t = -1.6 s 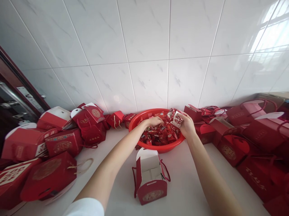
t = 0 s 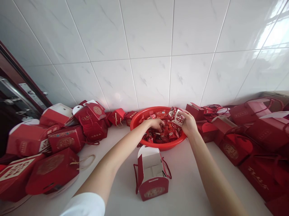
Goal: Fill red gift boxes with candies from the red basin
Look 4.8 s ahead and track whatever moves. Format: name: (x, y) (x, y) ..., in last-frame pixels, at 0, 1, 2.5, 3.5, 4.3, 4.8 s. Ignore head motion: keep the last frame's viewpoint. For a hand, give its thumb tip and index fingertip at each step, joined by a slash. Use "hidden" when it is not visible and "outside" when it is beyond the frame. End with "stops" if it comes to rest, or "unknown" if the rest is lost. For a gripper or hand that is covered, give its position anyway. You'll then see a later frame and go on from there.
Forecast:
left hand: (161, 133)/(165, 129) (156, 137)/(157, 136) (162, 117)/(167, 117) (162, 116)/(167, 114) (159, 120)/(162, 122) (160, 128)/(159, 126)
right hand: (178, 111)/(180, 110) (178, 111)/(180, 110) (175, 112)/(178, 111) (174, 112)/(176, 110) (173, 113)/(174, 111) (171, 115)/(171, 112)

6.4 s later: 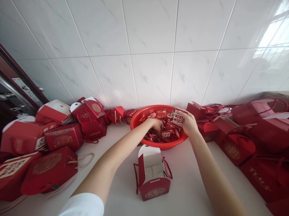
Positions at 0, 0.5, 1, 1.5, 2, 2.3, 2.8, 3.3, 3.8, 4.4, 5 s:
red gift box with red cord handles: (153, 176) (153, 176) (153, 176) (153, 176) (153, 176) (153, 176) (154, 177) (150, 181) (151, 182) (153, 181) (161, 185)
bunch of candies with white patterned packet: (178, 118) (178, 119) (178, 119) (180, 118) (185, 138) (187, 148) (175, 155) (150, 158) (148, 169) (144, 179) hidden
orange-red wrapped candy: hidden hidden hidden (163, 118) (152, 150) hidden hidden hidden hidden hidden hidden
left hand: (158, 138)/(161, 135) (159, 132)/(164, 133) (163, 132)/(168, 132) (161, 117)/(162, 115) (154, 144)/(155, 142) (151, 148)/(164, 142) (146, 161)/(146, 159) (134, 167)/(144, 161) (133, 167)/(145, 161) (139, 166)/(149, 155) (150, 175)/(159, 167)
right hand: (176, 110)/(177, 109) (176, 111)/(177, 109) (176, 111)/(177, 109) (180, 110)/(181, 108) (186, 126)/(185, 121) (190, 134)/(187, 128) (174, 140)/(171, 133) (139, 149)/(136, 152) (142, 159)/(137, 160) (155, 171)/(154, 165) (161, 186)/(163, 181)

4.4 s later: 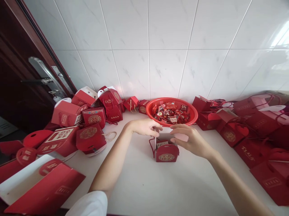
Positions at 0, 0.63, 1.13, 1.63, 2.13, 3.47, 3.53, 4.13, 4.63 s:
red gift box with red cord handles: (167, 149) (174, 151) (174, 151) (176, 153) (173, 150) (185, 149) (184, 146) (193, 153) (192, 152)
left hand: (158, 137)/(163, 132) (167, 142)/(172, 139) (169, 142)/(167, 134) (177, 149)/(172, 146) (171, 146)/(172, 139) (183, 125)/(185, 116) (185, 126)/(187, 117) (198, 144)/(202, 125) (203, 155)/(209, 129)
right hand: (172, 138)/(170, 136) (176, 147)/(176, 146) (176, 145)/(179, 142) (178, 144)/(179, 137) (180, 142)/(177, 141) (188, 133)/(187, 136) (184, 135)/(185, 136) (193, 131)/(196, 135) (200, 128)/(204, 132)

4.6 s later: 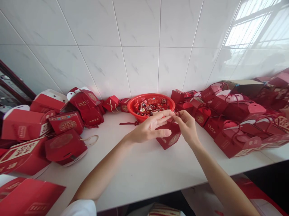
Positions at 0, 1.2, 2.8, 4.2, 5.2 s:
red gift box with red cord handles: (169, 136) (189, 114) stops
red gift box with tan rope handle: (65, 147) (65, 147) (76, 150) (164, 135) (159, 138)
left hand: (172, 133)/(177, 113) (166, 125)/(170, 112) (78, 144)/(85, 140) (153, 134)/(156, 142) (151, 137)/(158, 125)
right hand: (173, 114)/(176, 118) (179, 122)/(177, 122) (161, 142)/(160, 146) (174, 125)/(166, 127) (168, 135)/(162, 133)

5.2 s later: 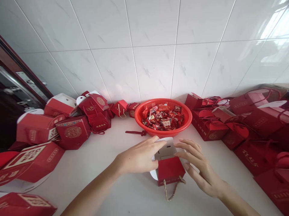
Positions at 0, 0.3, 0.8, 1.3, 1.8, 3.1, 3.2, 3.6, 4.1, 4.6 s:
red gift box with tan rope handle: (169, 164) (167, 163) (168, 165) (166, 164) (166, 159) (160, 155) stops
bunch of red wrapped candies: hidden hidden hidden hidden hidden hidden hidden hidden (161, 111) (167, 108)
left hand: (159, 163)/(170, 144) (158, 166)/(171, 146) (160, 175)/(165, 144) (160, 172)/(161, 144) (159, 155)/(160, 140) (155, 128)/(161, 124) (156, 125)/(161, 122) (163, 116)/(164, 111) (163, 112)/(164, 110) (164, 112)/(166, 108)
right hand: (183, 164)/(174, 159) (180, 171)/(177, 172) (175, 186)/(175, 169) (172, 177)/(171, 157) (176, 170)/(175, 150) (188, 148)/(183, 149) (188, 148)/(183, 150) (187, 148)/(182, 150) (191, 127)/(187, 126) (168, 109)/(170, 106)

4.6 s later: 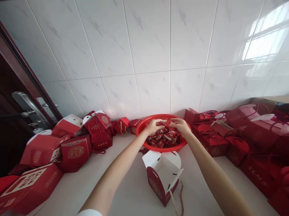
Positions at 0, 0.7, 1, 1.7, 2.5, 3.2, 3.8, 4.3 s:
bunch of red wrapped candies: (168, 123) (182, 119) (182, 120) (182, 121) (181, 122) (181, 123) (179, 122) (178, 121)
red and white wrapped candy: hidden hidden hidden hidden hidden hidden (167, 119) (177, 117)
left hand: (165, 127)/(166, 124) (166, 130)/(169, 130) (177, 142)/(179, 140) (161, 125)/(166, 122) (160, 122)/(165, 122) (174, 142)/(177, 132) (167, 120)/(170, 118) (173, 119)/(175, 117)
right hand: (168, 124)/(170, 121) (180, 118)/(183, 119) (180, 118)/(183, 119) (180, 119)/(183, 119) (181, 119)/(182, 120) (180, 119)/(183, 120) (177, 118)/(179, 119) (175, 119)/(178, 119)

